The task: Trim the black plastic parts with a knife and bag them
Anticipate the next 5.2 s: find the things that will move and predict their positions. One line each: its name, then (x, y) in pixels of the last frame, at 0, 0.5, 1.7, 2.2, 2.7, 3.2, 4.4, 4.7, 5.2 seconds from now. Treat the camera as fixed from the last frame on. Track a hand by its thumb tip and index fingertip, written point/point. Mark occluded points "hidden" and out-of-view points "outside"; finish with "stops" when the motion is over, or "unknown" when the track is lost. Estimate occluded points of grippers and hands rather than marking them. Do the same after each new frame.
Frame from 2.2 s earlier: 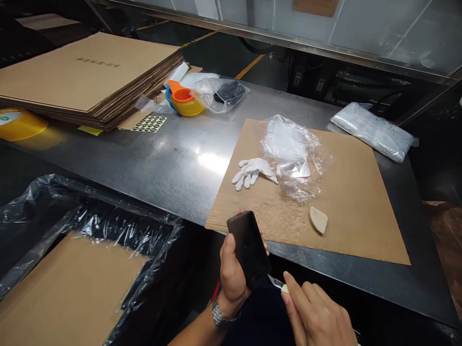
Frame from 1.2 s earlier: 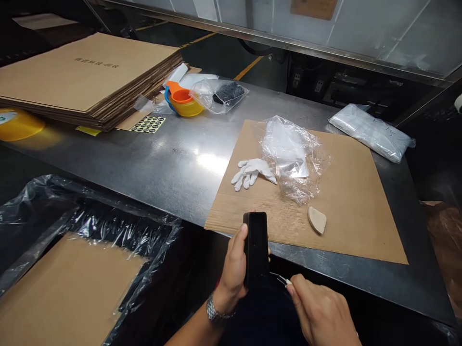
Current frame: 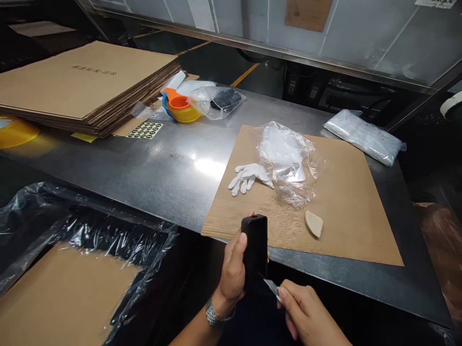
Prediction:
black plastic part: (255, 252) (256, 246) (287, 228) (278, 239) (278, 258) (283, 272) (272, 253) (271, 246) (283, 225)
cream-handled utility knife: (296, 310) (340, 255) (350, 241) stops
left hand: (247, 231)/(252, 217) (246, 224)/(264, 230) (283, 220)/(276, 204) (272, 217)/(285, 218) (274, 232)/(281, 233) (285, 243)/(296, 256) (270, 226)/(280, 239) (267, 220)/(282, 231) (276, 215)/(272, 202)
right hand: (277, 290)/(279, 315) (331, 243)/(325, 238) (295, 237)/(291, 223) (288, 251)/(290, 231) (268, 272)/(274, 230) (289, 238)/(281, 235) (280, 279)/(289, 225) (289, 259)/(286, 223) (293, 173)/(291, 174)

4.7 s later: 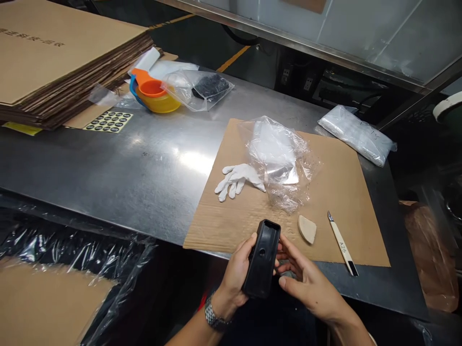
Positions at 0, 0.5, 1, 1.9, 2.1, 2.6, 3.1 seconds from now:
black plastic part: (262, 259) (275, 233) (272, 221) (269, 225) (269, 225) (271, 240) hidden
small clear plastic bag: hidden (279, 176) (280, 167) (288, 175) (290, 180) (287, 192) (287, 216)
left hand: (258, 232)/(274, 243) (268, 224)/(264, 208) (267, 207)/(273, 194) (293, 167)/(292, 179) (285, 172)/(284, 185) (266, 196)/(273, 192) (271, 231)/(278, 230)
right hand: (282, 276)/(279, 234) (286, 176)/(284, 177) (281, 170)/(282, 168) (296, 167)/(298, 176) (305, 167)/(305, 177) (286, 222)/(286, 219) unknown

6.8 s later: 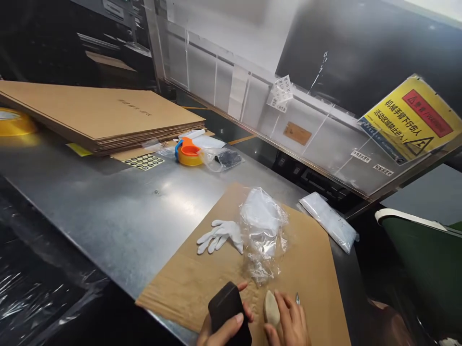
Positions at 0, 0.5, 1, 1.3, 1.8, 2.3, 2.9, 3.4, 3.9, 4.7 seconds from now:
black plastic part: (369, 311) outside outside outside outside outside outside outside outside outside
beige wedge-shaped pad: hidden outside outside outside outside outside outside outside outside (271, 319)

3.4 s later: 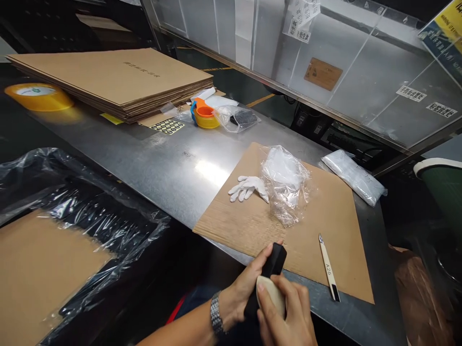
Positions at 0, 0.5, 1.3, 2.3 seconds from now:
black plastic part: (266, 279) (255, 264) (260, 296) (263, 296)
beige wedge-shaped pad: (271, 296) (285, 294) (299, 243) (299, 243)
left hand: (271, 243)/(288, 257) (255, 236)/(268, 254) (272, 297)/(280, 280) (267, 305)/(280, 284)
right hand: (265, 308)/(256, 286) (284, 302)/(280, 294) (281, 274)/(276, 269) (282, 280)/(277, 275)

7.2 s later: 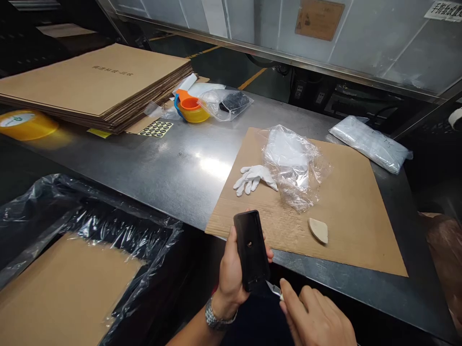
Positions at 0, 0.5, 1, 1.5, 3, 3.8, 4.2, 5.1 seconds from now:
black plastic part: (252, 250) (254, 251) (254, 252) (258, 252) (274, 261) (279, 276) (283, 296) (275, 278)
cream-handled utility knife: (302, 312) (304, 308) (304, 311) (311, 303) (356, 250) (360, 254) stops
left hand: (238, 225)/(264, 234) (240, 227)/(259, 220) (240, 228)/(258, 220) (248, 223)/(270, 242) (270, 230)/(291, 254) (280, 245)/(295, 263) (280, 256)/(301, 296) unknown
right hand: (287, 300)/(283, 282) (288, 299)/(284, 282) (289, 299)/(282, 282) (294, 295)/(289, 283) (346, 237)/(345, 230) (269, 294)/(268, 282) (296, 253)/(287, 255) unknown

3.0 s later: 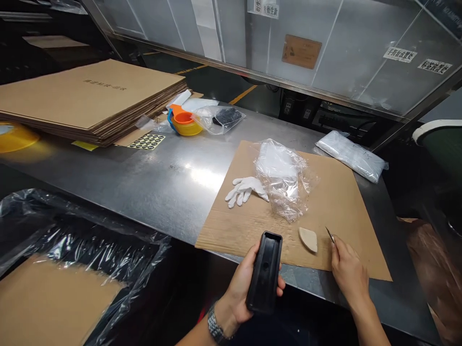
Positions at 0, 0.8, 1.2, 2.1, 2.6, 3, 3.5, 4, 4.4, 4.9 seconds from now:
black plastic part: (265, 272) (270, 287) (273, 307) (266, 289) (263, 281) (268, 290) (270, 290) (289, 278) (290, 281) (289, 283)
left hand: (261, 240)/(281, 264) (271, 255)/(285, 272) (271, 266)/(291, 306) unknown
right hand: (334, 244)/(332, 237) (259, 305)/(258, 294) (286, 262)/(277, 265) unknown

